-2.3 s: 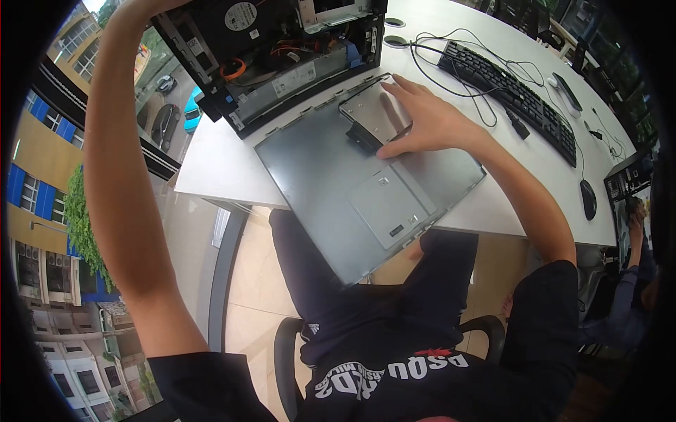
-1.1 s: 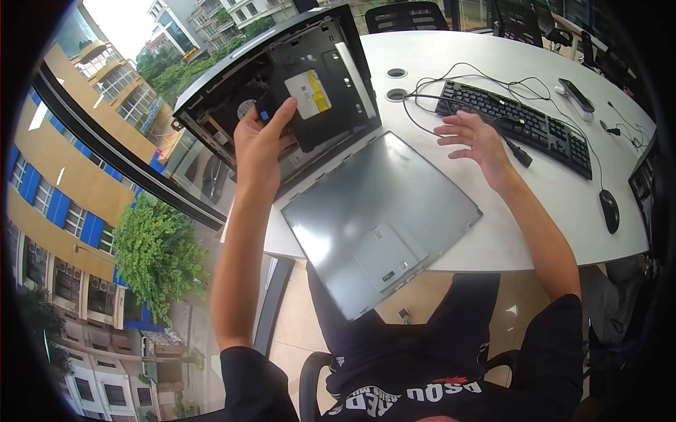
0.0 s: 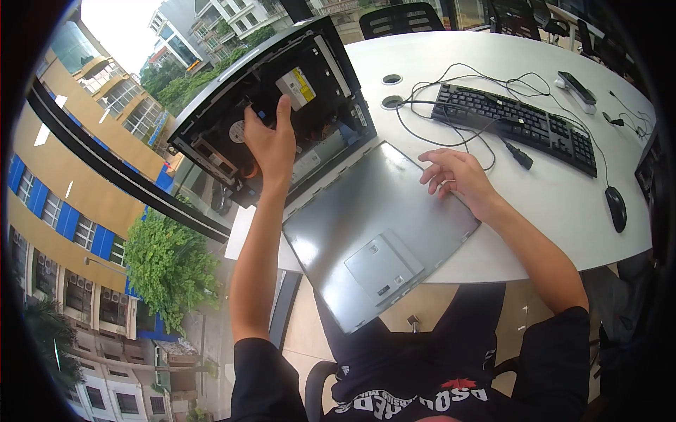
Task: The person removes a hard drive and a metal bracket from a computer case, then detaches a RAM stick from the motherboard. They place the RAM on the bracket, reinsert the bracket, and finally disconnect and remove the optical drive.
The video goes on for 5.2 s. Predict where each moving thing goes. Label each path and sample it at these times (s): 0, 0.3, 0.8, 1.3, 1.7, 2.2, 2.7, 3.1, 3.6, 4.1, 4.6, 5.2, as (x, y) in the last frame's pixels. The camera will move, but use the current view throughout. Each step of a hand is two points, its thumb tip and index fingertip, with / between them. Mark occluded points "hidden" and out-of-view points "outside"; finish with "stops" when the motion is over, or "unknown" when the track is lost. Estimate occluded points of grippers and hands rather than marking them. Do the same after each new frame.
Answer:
optical drive with yellow and white label: (299, 89) (299, 89) (283, 79) (300, 87) stops
left hand: (286, 96)/(271, 103) (287, 98)/(272, 114) (270, 92)/(260, 105) (288, 95)/(272, 108) (287, 94)/(274, 104) (289, 95)/(265, 118) (292, 90)/(262, 129) (290, 94)/(258, 117) (300, 62)/(263, 33) (301, 79)/(267, 49) (281, 101)/(262, 45) (283, 98)/(261, 50)

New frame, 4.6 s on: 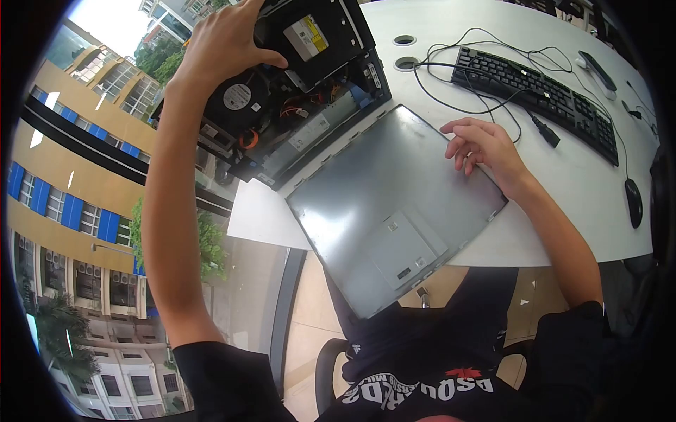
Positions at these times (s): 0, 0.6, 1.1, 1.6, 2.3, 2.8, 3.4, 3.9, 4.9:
left hand: (282, 59)/outside (285, 55)/(256, 3) (290, 27)/outside (294, 12)/(262, 0) (293, 4)/outside (283, 33)/outside (282, 42)/outside (289, 36)/outside (286, 48)/outside

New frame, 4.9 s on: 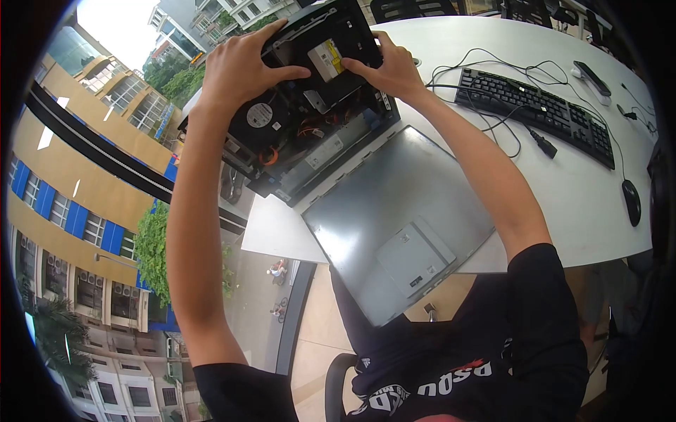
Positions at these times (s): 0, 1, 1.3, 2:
optical drive with yellow and white label: (331, 62) (347, 87) stops
left hand: (307, 71)/(283, 23) (374, 137)/(341, 82) (437, 281)/(405, 225) (421, 281)/(395, 231)
right hand: (343, 67)/(369, 40) (480, 147)/(477, 124) stops

